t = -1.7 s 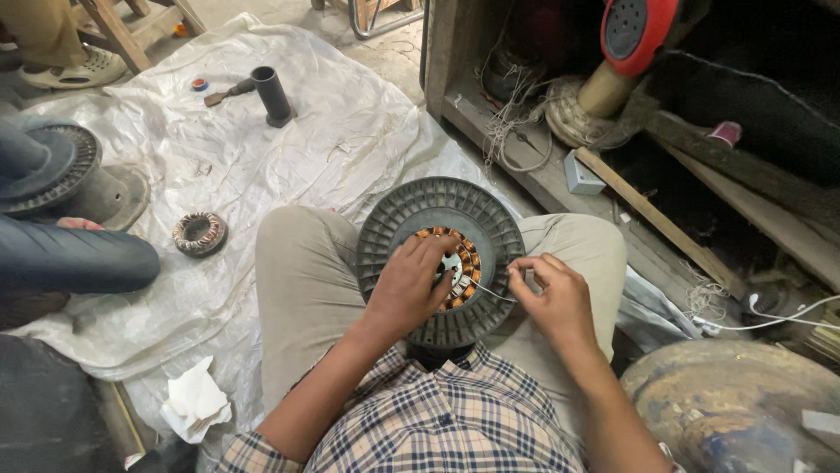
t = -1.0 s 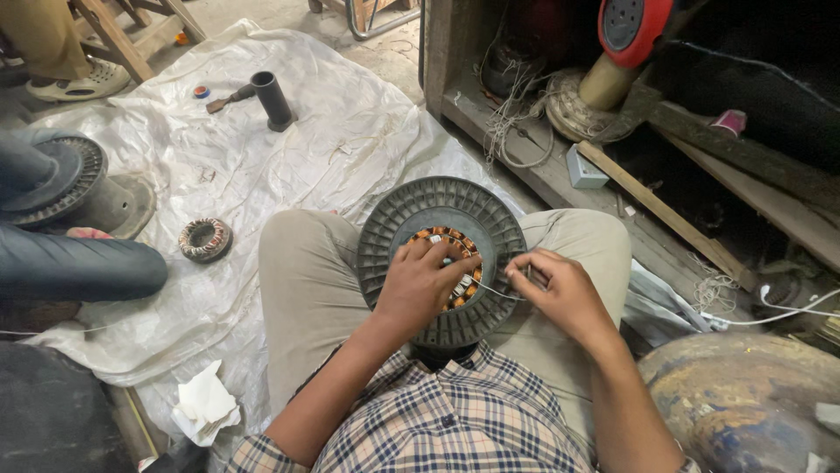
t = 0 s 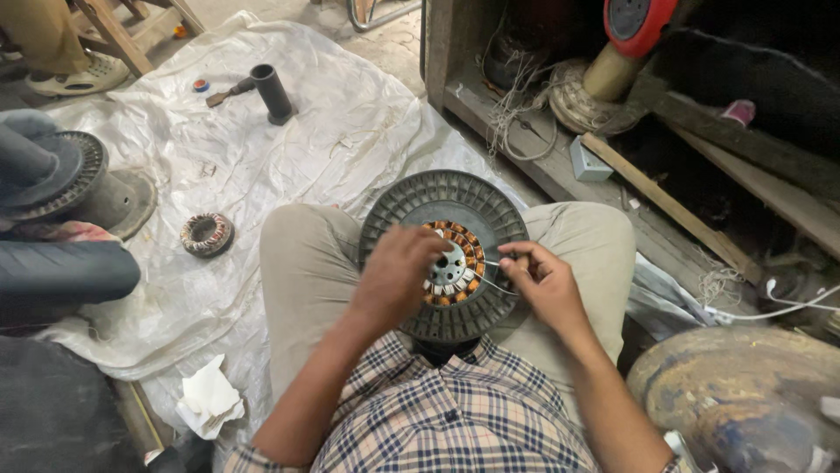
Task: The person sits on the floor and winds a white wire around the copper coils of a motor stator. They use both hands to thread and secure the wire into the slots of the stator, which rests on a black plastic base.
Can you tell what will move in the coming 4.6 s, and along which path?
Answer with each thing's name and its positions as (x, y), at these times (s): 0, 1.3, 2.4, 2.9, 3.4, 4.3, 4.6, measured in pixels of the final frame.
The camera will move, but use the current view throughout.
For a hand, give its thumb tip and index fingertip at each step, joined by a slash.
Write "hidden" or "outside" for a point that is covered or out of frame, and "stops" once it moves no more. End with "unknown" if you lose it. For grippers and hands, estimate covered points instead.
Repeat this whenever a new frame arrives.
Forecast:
white wire: (493, 285) (504, 258) (500, 247) (496, 291) (519, 274) (490, 270) (484, 271)
left hand: (430, 254)/(447, 245) (454, 255)/(448, 240) (463, 270)/(464, 262) (463, 271)/(466, 264) (461, 273)/(463, 266) (455, 300)/(477, 283) (455, 293)/(473, 284)
right hand: (505, 265)/(501, 252) (543, 241)/(557, 225) (512, 258)/(517, 249) (538, 315)/(537, 308) (563, 300)/(565, 292) (498, 267)/(503, 255) (490, 266)/(496, 255)

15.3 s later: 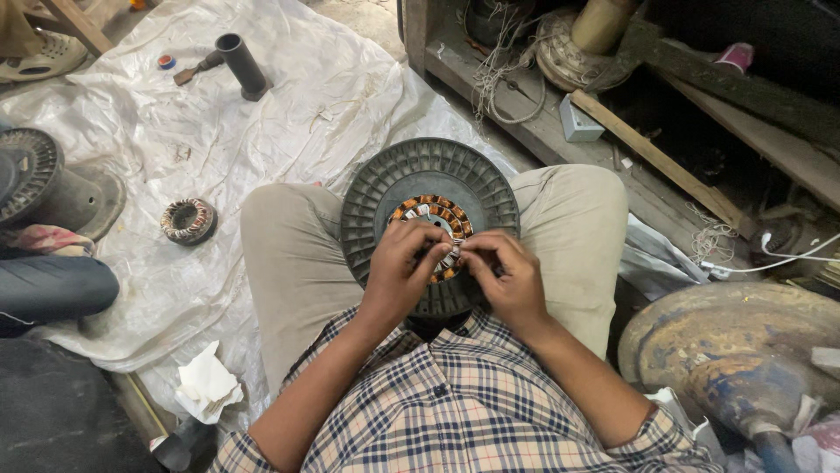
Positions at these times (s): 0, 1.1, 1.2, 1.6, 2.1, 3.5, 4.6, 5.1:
white wire: (458, 246) (477, 242) (477, 242) (475, 241) (473, 241) (461, 238) (479, 244) (479, 245)
left hand: (449, 248)/(443, 241) (443, 247)/(441, 232) (444, 246)/(442, 232) (444, 246)/(445, 229) (443, 244)/(444, 228) (440, 244)/(442, 225) (372, 224)/(362, 219) (431, 239)/(417, 228)
right hand: (463, 255)/(464, 242) (496, 242)/(500, 235) (493, 241)/(497, 235) (489, 237)/(490, 231) (484, 237)/(488, 228) (474, 247)/(474, 231) (532, 254)/(532, 218) (496, 230)/(498, 211)

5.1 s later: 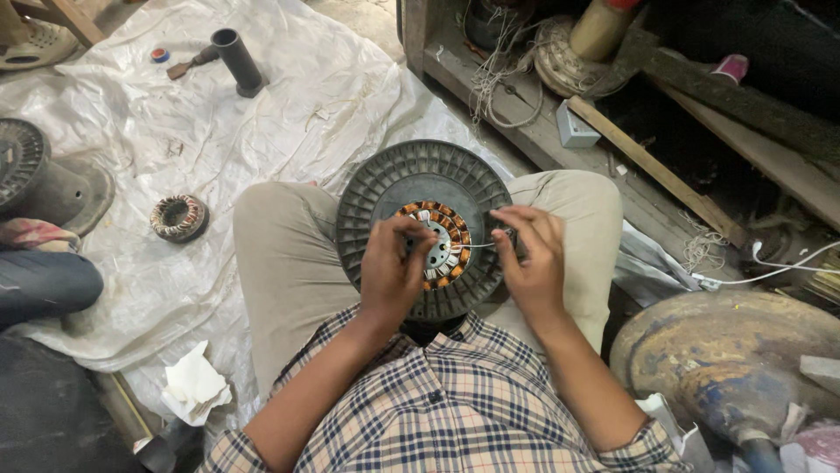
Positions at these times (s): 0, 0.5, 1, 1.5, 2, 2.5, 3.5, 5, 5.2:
white wire: (478, 246) (466, 244) (482, 246) (480, 249) (481, 246) (458, 246) (480, 264) (474, 271) (476, 271)
left hand: (430, 239)/(417, 227) (445, 247)/(442, 229) (452, 259)/(455, 238) (453, 260)/(459, 244) (438, 249)/(436, 224) (433, 244)/(430, 238) (442, 244)/(441, 236) (442, 256)/(449, 239) (444, 257)/(452, 239)
right hand: (495, 231)/(499, 213) (483, 252)/(481, 239) (495, 254)/(499, 242) (492, 254)/(494, 242) (484, 258)/(480, 245) (464, 273)/(469, 222) (502, 253)/(503, 249) (490, 262)/(486, 253) (487, 261)/(483, 245)

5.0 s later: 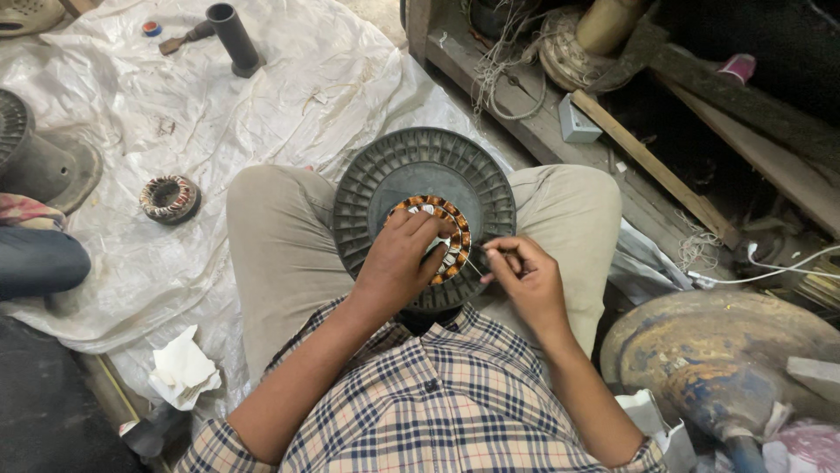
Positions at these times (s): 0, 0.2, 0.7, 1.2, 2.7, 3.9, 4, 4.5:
left hand: (443, 250)/(451, 233) (444, 252)/(453, 233) (445, 250)/(453, 232) (445, 251)/(453, 230) (459, 251)/(445, 250) (468, 276)/(462, 214) (471, 266)/(462, 206) (464, 269)/(453, 211)

